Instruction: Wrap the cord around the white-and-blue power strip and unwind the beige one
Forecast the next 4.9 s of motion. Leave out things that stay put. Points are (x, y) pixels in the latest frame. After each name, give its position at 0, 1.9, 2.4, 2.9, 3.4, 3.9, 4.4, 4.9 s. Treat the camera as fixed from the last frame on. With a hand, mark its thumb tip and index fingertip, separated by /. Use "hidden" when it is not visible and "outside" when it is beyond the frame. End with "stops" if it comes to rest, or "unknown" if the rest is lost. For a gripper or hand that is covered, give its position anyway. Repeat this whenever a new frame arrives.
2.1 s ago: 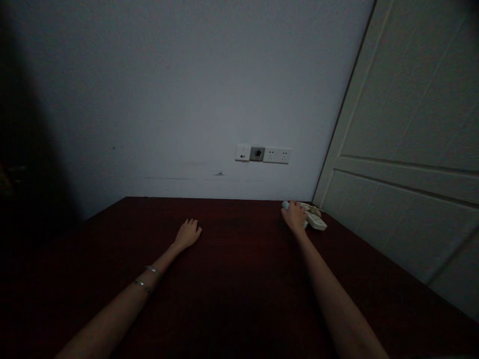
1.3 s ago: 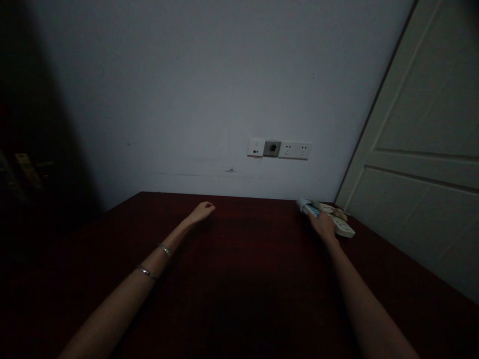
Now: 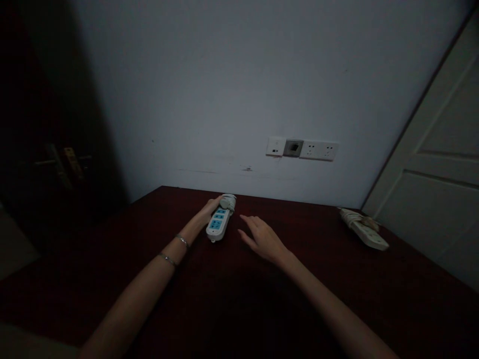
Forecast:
white-and-blue power strip: (221, 217) (220, 225) (220, 224) (220, 224) (214, 228) stops
beige power strip with cord: (364, 229) (364, 229) (364, 226) (364, 226) (364, 222) (316, 169) (241, 200) (259, 238)
left hand: (227, 199)/(228, 204) (222, 206)/(220, 207) (223, 206)/(221, 207) (223, 206)/(220, 206) (216, 197)/(215, 198) (226, 179)/(226, 180) (234, 184)/(238, 185) (263, 216)/(267, 220)
right hand: (241, 232)/(238, 217) (307, 207)/(308, 201) (368, 231)/(391, 237) (360, 233)/(375, 241) (362, 226)/(379, 233) (321, 183)/(339, 175) (250, 223)/(254, 206) (264, 220)/(258, 226)

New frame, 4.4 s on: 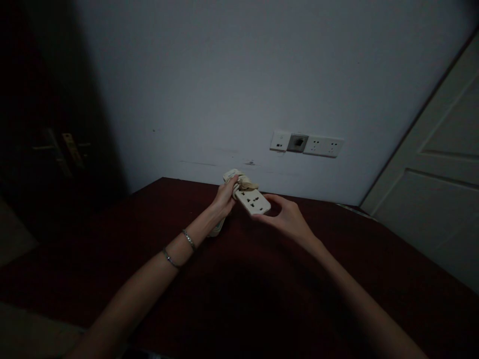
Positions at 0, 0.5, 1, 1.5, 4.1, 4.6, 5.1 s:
beige power strip with cord: (246, 192) (263, 230) stops
left hand: (239, 176)/(243, 177) (267, 209)/(270, 213) (263, 208)/(269, 215) (257, 205)/(269, 217) (243, 195)/(249, 199) (258, 214)/(258, 217) (262, 223)/(262, 222)
right hand: (255, 215)/(259, 199) (268, 213)/(261, 218) (266, 218)/(265, 222) (266, 220)/(265, 221) unknown

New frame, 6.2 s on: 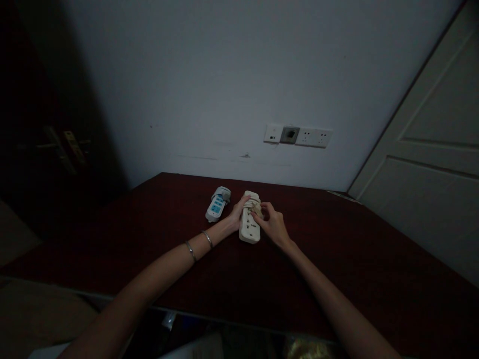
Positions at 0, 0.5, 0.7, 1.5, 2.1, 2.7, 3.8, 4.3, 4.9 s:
beige power strip with cord: (251, 216) (250, 214) (251, 212) (251, 211) (247, 206) (245, 208) (258, 199) (270, 197) (273, 198)
right hand: (254, 214)/(258, 207) (255, 214)/(259, 206) (256, 214)/(259, 205) (259, 213)/(261, 203) (259, 212)/(262, 203) (269, 199)/(270, 202) (258, 209)/(249, 206) (274, 208)/(267, 198) (286, 212)/(271, 200)

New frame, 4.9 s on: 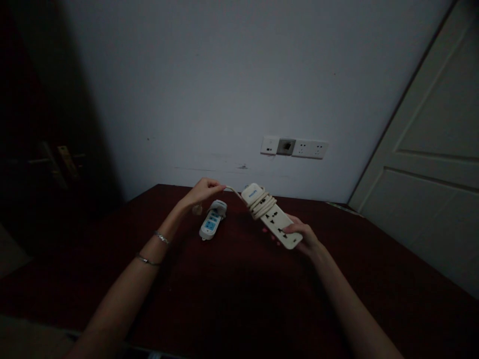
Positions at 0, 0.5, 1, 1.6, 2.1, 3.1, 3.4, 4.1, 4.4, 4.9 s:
beige power strip with cord: (270, 215) (270, 219) (264, 234) (272, 217) (265, 226) (259, 231) (265, 223) (266, 222) (268, 227) (279, 221)
left hand: (224, 190)/(223, 194) (214, 183)/(214, 188) (200, 170)/(205, 161) (166, 161)/(165, 155) (210, 175)/(211, 164) (237, 197)/(239, 204) (229, 199)/(222, 209) (226, 221)/(217, 225) (223, 180)/(215, 191) (183, 159)/(185, 169)
right hand: (283, 232)/(268, 217) (277, 229)/(269, 218) (282, 247)/(262, 233) (282, 230)/(269, 218) (280, 241)/(261, 226) (275, 244)/(256, 230) (279, 237)/(262, 223) (273, 230)/(265, 221) (280, 237)/(266, 226) (286, 227)/(276, 220)

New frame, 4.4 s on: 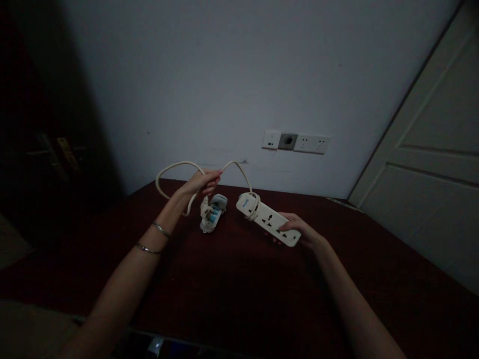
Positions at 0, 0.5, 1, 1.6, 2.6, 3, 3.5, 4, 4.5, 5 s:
beige power strip with cord: (268, 219) (279, 214) (298, 231) (289, 230) (272, 233) (272, 234) (273, 239) (273, 242) stops
left hand: (223, 173)/(216, 183) (183, 151)/(185, 162) (137, 155)/(142, 161) (122, 145)/(129, 151) (186, 138)/(186, 157) (188, 139)/(188, 158) (193, 142)/(192, 160) (195, 143)/(193, 161) stops
right hand: (280, 230)/(266, 219) (285, 221)/(275, 214) (312, 237)/(293, 227) (296, 230)/(287, 229) (275, 233)/(276, 238) (274, 236)/(276, 241) (272, 234)/(284, 245) stops

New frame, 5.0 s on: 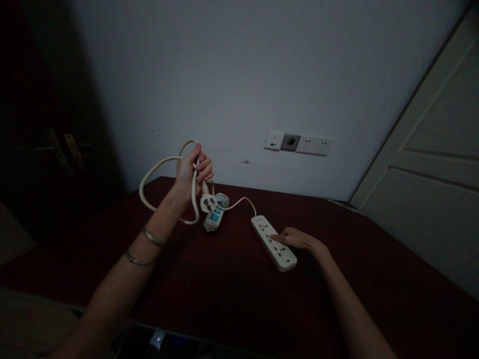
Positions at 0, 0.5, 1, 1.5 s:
beige power strip with cord: (273, 242) (272, 243) (272, 247) (279, 261)
left hand: (201, 143)/(200, 161) (202, 143)/(201, 161) (231, 163)/(227, 180) (258, 186)/(258, 202)
right hand: (270, 237)/(286, 248) (269, 238)/(288, 245) (265, 210)/(266, 222) (245, 226)/(241, 224)

